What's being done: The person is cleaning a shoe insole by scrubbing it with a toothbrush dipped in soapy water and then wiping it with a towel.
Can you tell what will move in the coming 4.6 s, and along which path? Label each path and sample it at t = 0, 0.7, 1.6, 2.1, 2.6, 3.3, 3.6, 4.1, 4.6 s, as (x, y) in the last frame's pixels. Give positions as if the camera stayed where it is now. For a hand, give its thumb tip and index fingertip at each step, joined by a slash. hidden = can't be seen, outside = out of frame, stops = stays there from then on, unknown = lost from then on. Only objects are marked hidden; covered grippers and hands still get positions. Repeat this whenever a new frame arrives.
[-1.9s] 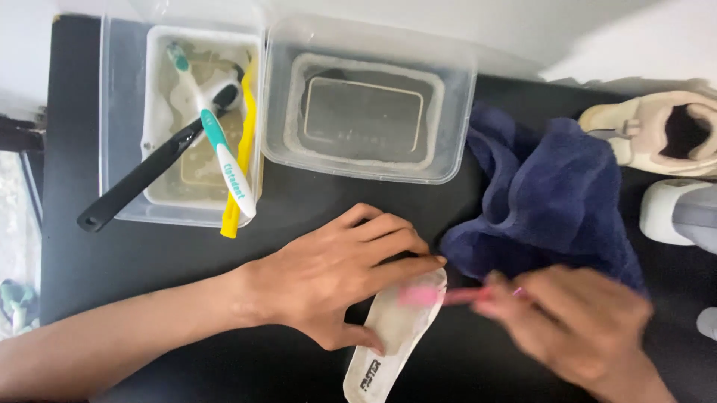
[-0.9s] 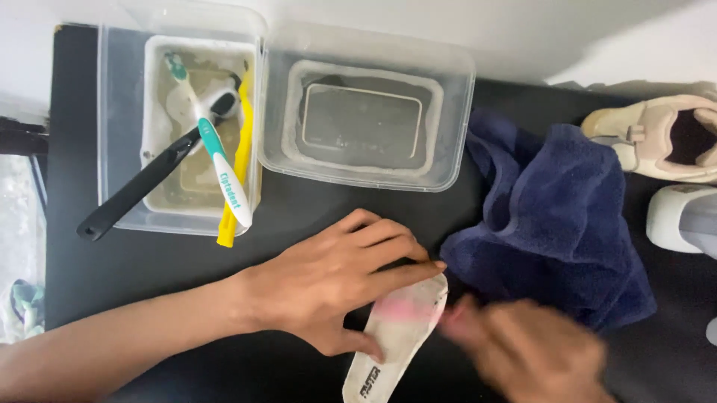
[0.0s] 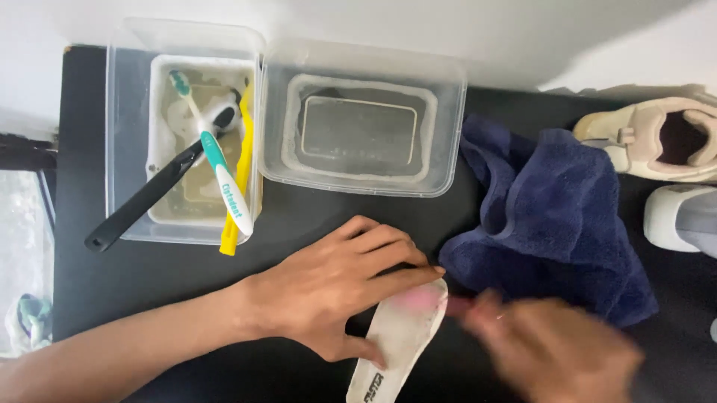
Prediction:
white shoe insole: (398, 341) (396, 341) (400, 349) (360, 373) (365, 341) (375, 329) (370, 330) (389, 305) (398, 297)
pink toothbrush: (473, 310) (447, 346) (517, 321) (470, 293) (401, 395) (499, 299) (456, 305) (442, 314) (449, 310)
dark blue towel: (547, 224) (547, 224) (547, 224) (551, 223) (504, 262) (572, 215) stops
left hand: (386, 369)/(438, 274) (380, 369)/(438, 274) (403, 384)/(441, 289) (397, 332)/(401, 328) (409, 279)/(414, 273) (404, 359)/(435, 257) (364, 386)/(434, 265) (373, 381)/(432, 237) (393, 379)/(425, 227)
right hand: (468, 301)/(458, 303) (435, 334)/(456, 329) (522, 328)/(532, 283) (472, 279)/(458, 260) (404, 370)/(371, 358) (509, 304)/(506, 280) (454, 302)/(456, 288) (446, 314)/(444, 295) (455, 310)/(461, 289)

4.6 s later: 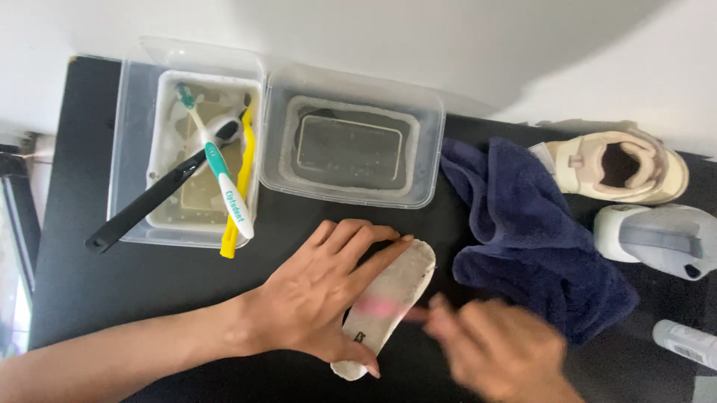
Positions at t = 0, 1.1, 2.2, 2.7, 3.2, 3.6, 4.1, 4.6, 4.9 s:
white shoe insole: (383, 305) (394, 299) (393, 316) (395, 317) (399, 314) (399, 316) (397, 320) (402, 320) (403, 322)
pink toothbrush: (429, 317) (481, 271) (506, 292) (490, 298) (511, 287) (504, 289) (521, 284) (522, 284) (503, 302)
left hand: (377, 384)/(408, 240) (394, 364)/(414, 243) (381, 371)/(421, 274) (385, 367)/(421, 273) (390, 366)/(423, 273) (390, 368)/(423, 274) (389, 372)/(424, 273) stops
right hand: (434, 316)/(440, 297) (479, 277)/(488, 276) (476, 292)/(489, 279) (460, 302)/(469, 289) (479, 297)/(497, 286) (472, 296)/(493, 288) (493, 287)/(514, 281) (487, 290)/(505, 283) (478, 305)/(491, 296)

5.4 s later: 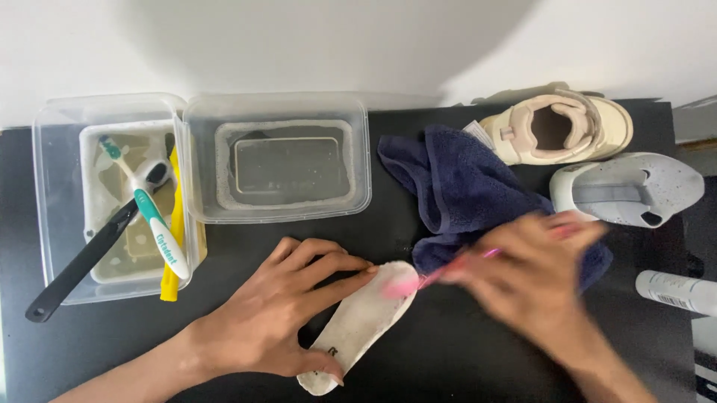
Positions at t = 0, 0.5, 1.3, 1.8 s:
pink toothbrush: (476, 259) (525, 250) (495, 260) (511, 257)
right hand: (450, 272)/(462, 265) (499, 253)/(514, 245) (459, 267)/(485, 263) (477, 258)/(503, 254)

